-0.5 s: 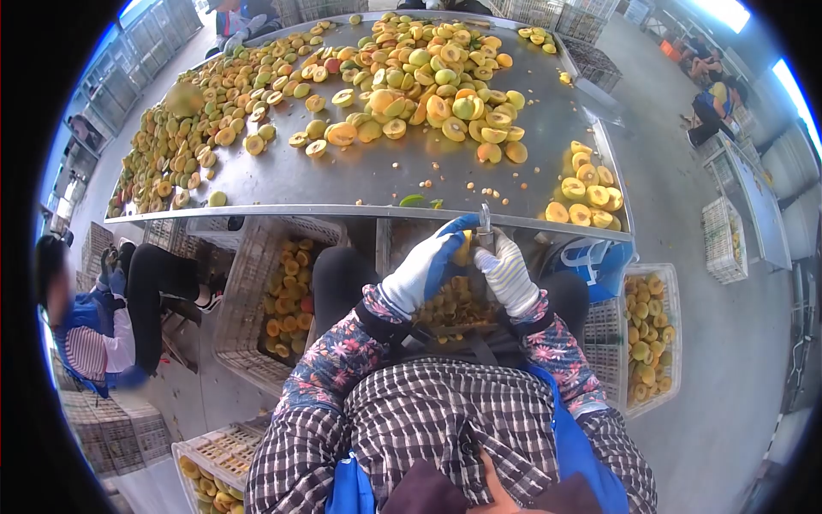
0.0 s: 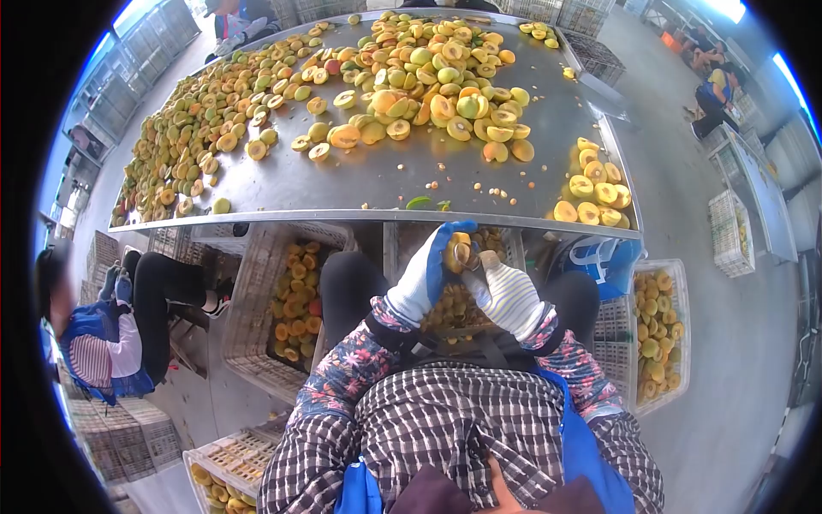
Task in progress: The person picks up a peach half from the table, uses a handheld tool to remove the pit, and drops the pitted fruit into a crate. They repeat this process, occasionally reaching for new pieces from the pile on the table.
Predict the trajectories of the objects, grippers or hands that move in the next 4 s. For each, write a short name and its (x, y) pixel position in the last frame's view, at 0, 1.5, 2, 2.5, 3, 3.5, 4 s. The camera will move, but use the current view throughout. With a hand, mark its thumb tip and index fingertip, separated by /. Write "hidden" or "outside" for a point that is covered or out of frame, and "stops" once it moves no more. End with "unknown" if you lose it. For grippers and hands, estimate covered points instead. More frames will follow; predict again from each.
yellow peach half: (457, 252) (453, 256) (455, 255) (460, 253) (423, 254) hidden hidden
metal pitting tool: (470, 266) (459, 275) (457, 272) (465, 274) (469, 276) (473, 275) (486, 273)
peach pit: hidden hidden hidden (455, 260) (461, 269) (465, 274) hidden
left hand: (443, 225)/(469, 227) (439, 218)/(467, 251) (440, 213)/(468, 249) (453, 209)/(477, 245) (412, 215)/(438, 237) (374, 167)/(370, 156) (536, 136)/(523, 123)
right hand: (470, 275)/(480, 263) (456, 284)/(449, 274) (456, 274)/(450, 293) (478, 263)/(466, 293) (482, 274)/(472, 304) (476, 294)/(471, 269) (485, 290)/(486, 264)

